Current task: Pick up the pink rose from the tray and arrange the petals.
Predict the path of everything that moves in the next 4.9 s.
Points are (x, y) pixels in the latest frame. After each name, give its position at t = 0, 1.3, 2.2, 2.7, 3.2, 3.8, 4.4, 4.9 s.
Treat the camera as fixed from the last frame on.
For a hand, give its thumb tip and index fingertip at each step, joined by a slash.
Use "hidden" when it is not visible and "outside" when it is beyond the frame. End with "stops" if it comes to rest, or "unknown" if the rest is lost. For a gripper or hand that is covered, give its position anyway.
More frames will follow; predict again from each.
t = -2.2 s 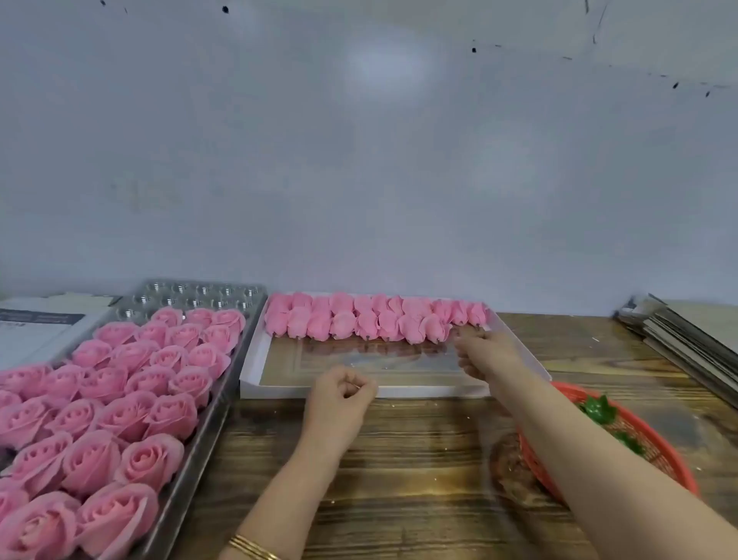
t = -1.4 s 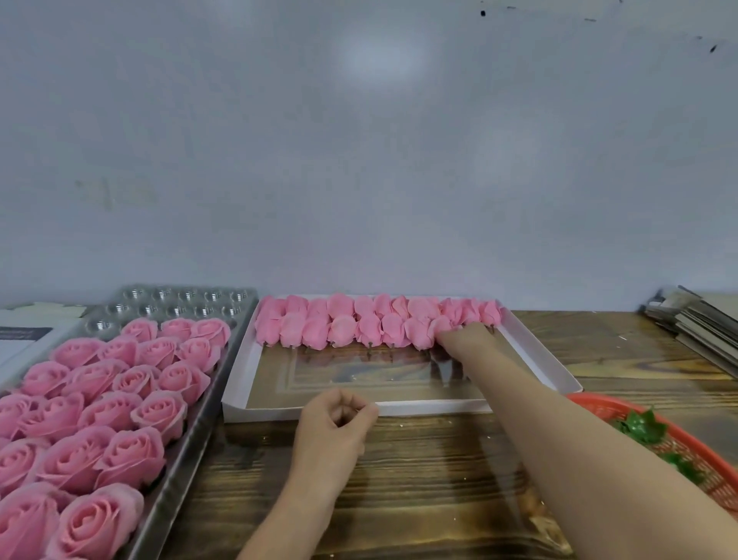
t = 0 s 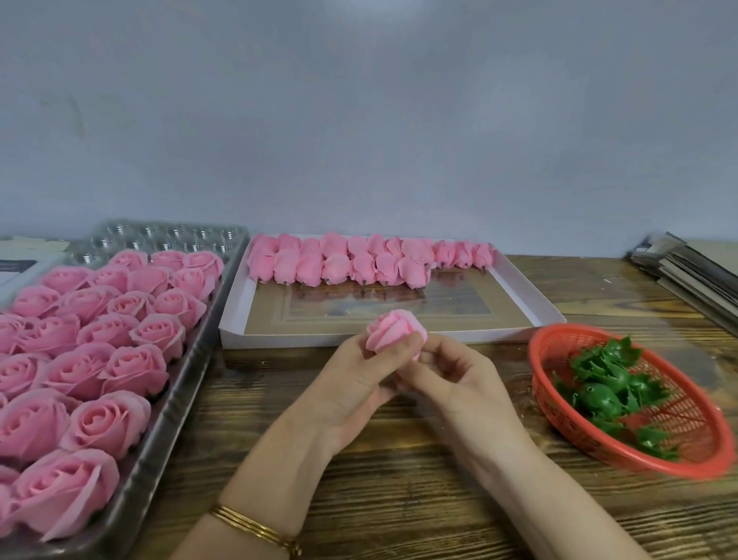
pink rose head: (395, 333) (395, 355) (374, 338) (380, 343) (381, 348) (381, 351) (386, 357) (386, 360)
left hand: (421, 340)/(431, 339) (432, 352)/(427, 363) (421, 336)/(409, 351) (430, 360)/(419, 362) (432, 363)/(438, 368) (430, 368)/(436, 363) (430, 364)/(421, 368) (426, 368)/(412, 368)
right hand: (393, 359)/(392, 343) (417, 343)/(404, 350) (371, 379)/(365, 365) (374, 389)/(376, 365) (369, 384)/(373, 382) (377, 400)/(368, 378) (400, 346)/(395, 350) (389, 354)/(388, 354)

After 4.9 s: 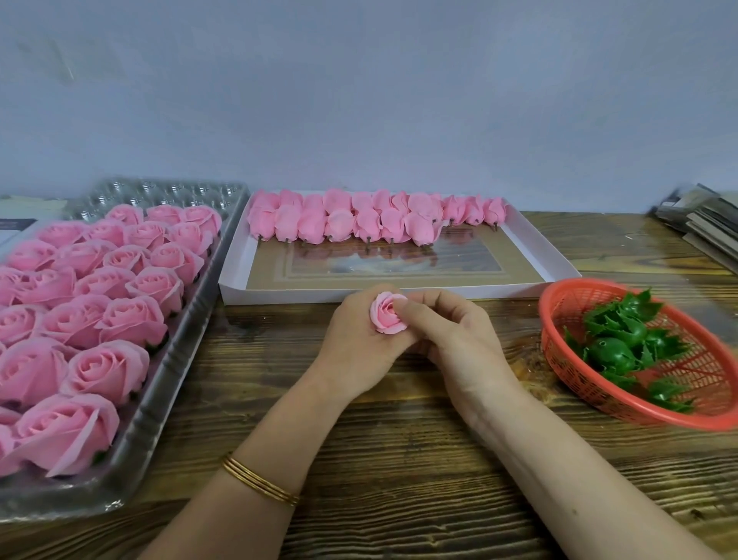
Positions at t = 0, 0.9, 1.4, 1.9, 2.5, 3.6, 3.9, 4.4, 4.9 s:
pink rose head: (389, 313) (378, 297) (383, 297) (385, 299) (385, 301) (387, 305) (386, 309) (392, 320) (378, 301)
left hand: (429, 321)/(415, 322) (419, 294)/(401, 316) (424, 292)/(413, 313) (430, 300)/(433, 307) (428, 306)/(430, 316) (430, 313)/(431, 302) (433, 309)/(410, 322) (433, 322)/(426, 338) (417, 287)/(402, 309)
right hand: (391, 306)/(391, 307) (368, 343)/(377, 319) (377, 347)/(373, 310) (381, 348)/(373, 306) (378, 348)/(373, 303) (388, 357)/(375, 318) (416, 306)/(413, 297) (390, 314)/(399, 301) (402, 349)/(391, 314)

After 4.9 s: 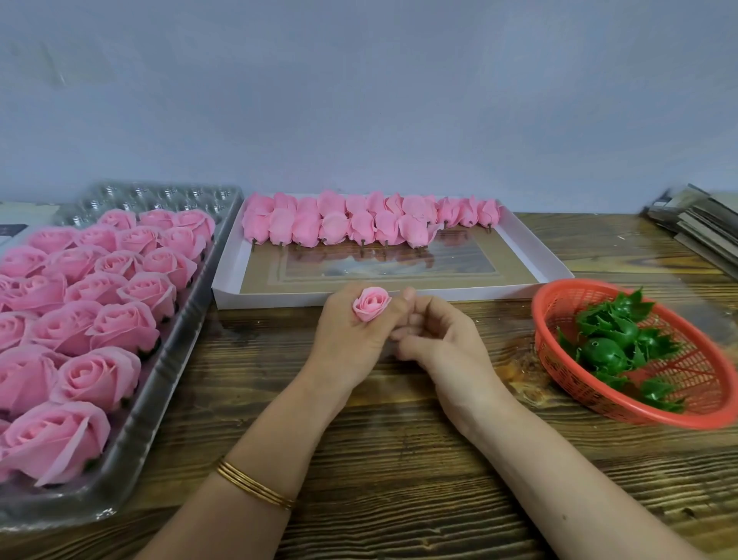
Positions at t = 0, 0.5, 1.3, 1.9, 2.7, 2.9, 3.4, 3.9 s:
pink rose head: (371, 304) (377, 305) (375, 303) (374, 304) (382, 318) (380, 321) (385, 320) (356, 297)
left hand: (410, 290)/(395, 312) (424, 310)/(416, 310) (411, 292)/(408, 311) (415, 296)/(413, 316) (422, 315)/(431, 315) (428, 317)/(440, 320) (423, 315)/(431, 333) (393, 277)/(380, 309)
right hand: (396, 352)/(385, 317) (370, 349)/(370, 302) (365, 348)/(368, 315) (365, 351)/(370, 312) (390, 303)/(388, 308) (381, 309)/(387, 306) (379, 315)/(385, 311) (359, 358)/(375, 328)

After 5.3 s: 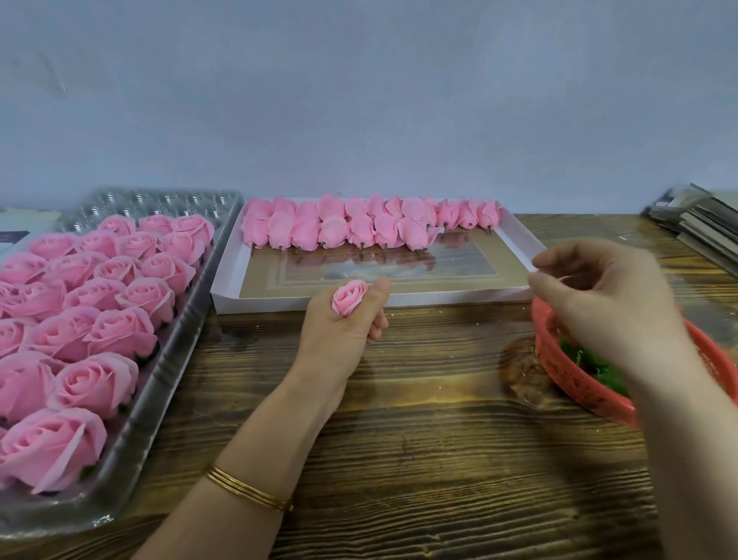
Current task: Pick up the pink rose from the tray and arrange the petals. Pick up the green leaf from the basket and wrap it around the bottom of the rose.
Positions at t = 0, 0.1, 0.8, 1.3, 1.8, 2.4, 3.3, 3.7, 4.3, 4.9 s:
pink rose head: (349, 298) (350, 298) (353, 299) (353, 300) (353, 299) (355, 300) (355, 307) (349, 308) (360, 311) (357, 309)
green plastic leaf calyx: hidden hidden hidden hidden (565, 283) (422, 343) (385, 335) (393, 337) (402, 341) (384, 338)
left hand: (385, 279)/(384, 313) (386, 278)/(384, 312) (390, 282)/(387, 313) (391, 281)/(387, 313) (390, 282)/(389, 315) (386, 277)/(398, 318) (369, 265)/(383, 306) (355, 264)/(369, 295) (376, 269)/(386, 308) (366, 265)/(377, 303)
right hand: (531, 276)/(529, 269) (556, 290)/(551, 288) (564, 356)/(559, 348) (585, 350)/(560, 348) (574, 280)/(569, 279) (426, 347)/(408, 351) (389, 342)/(370, 331) (390, 356)/(381, 331) (371, 342)/(370, 339) (388, 336)/(365, 322)

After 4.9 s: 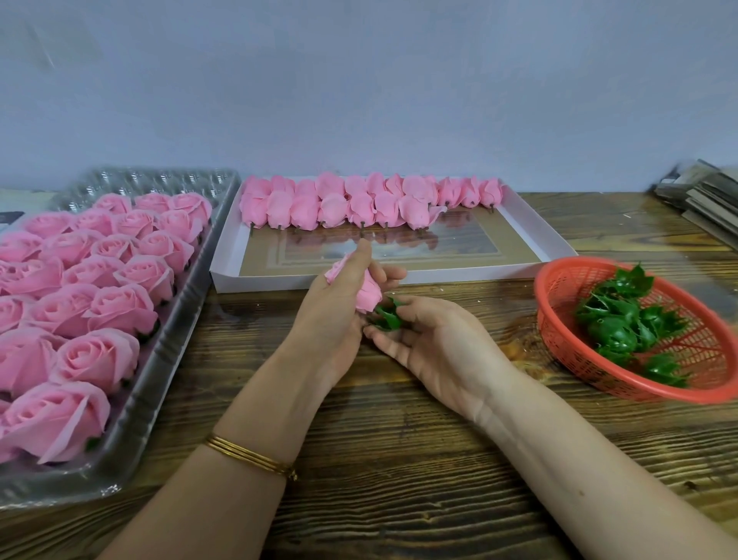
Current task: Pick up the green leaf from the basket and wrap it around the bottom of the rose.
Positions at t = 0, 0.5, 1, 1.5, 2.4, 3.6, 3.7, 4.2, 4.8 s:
left hand: (366, 241)/(378, 279) (375, 243)/(385, 282) (380, 247)/(404, 278) (381, 245)/(419, 263) (376, 241)/(405, 280) (382, 239)/(414, 270) (382, 241)/(418, 260) (391, 250)/(421, 251) (401, 259)/(429, 264)
right hand: (389, 312)/(366, 298) (380, 317)/(365, 292) (383, 317)/(367, 293) (382, 318)/(378, 290) (377, 321)/(376, 319) (382, 304)/(366, 303) (381, 305)/(364, 303) (379, 320)/(377, 294) (371, 325)/(371, 292)

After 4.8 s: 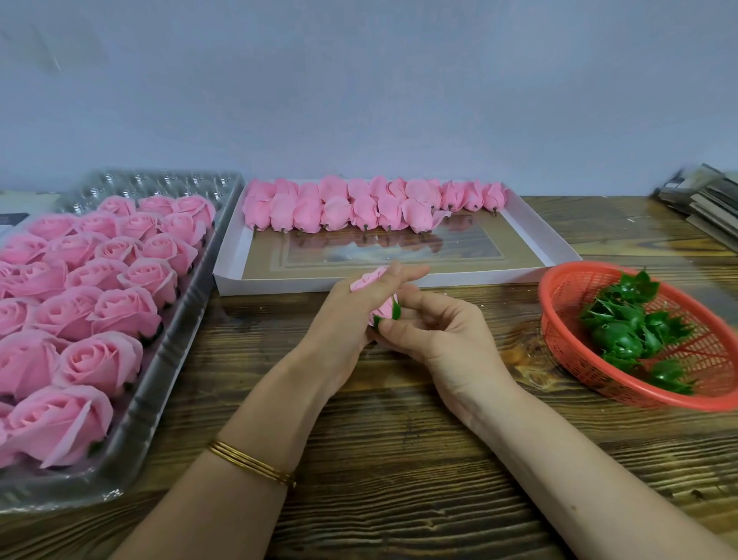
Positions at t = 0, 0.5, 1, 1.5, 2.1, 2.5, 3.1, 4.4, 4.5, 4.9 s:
pink rose head: (374, 289) (377, 286) (376, 288) (377, 287) (389, 297) (389, 297) (397, 305) (414, 304) (420, 311) (420, 308)
left hand: (405, 264)/(433, 269) (425, 292)/(421, 277) (433, 305)/(435, 288) (416, 293)/(426, 294) (432, 315)/(428, 311) (435, 327)/(443, 309) (427, 342)/(422, 339) (452, 310)/(442, 321) (460, 323)/(442, 329) (442, 351)/(430, 351)
right hand: (374, 329)/(374, 296) (382, 334)/(384, 314) (377, 332)/(378, 297) (388, 328)/(387, 293) (410, 297)/(403, 274) (408, 306)/(390, 278) (386, 326)/(385, 299) (417, 279)/(406, 267) (406, 277)/(400, 273) (386, 313)/(373, 298)

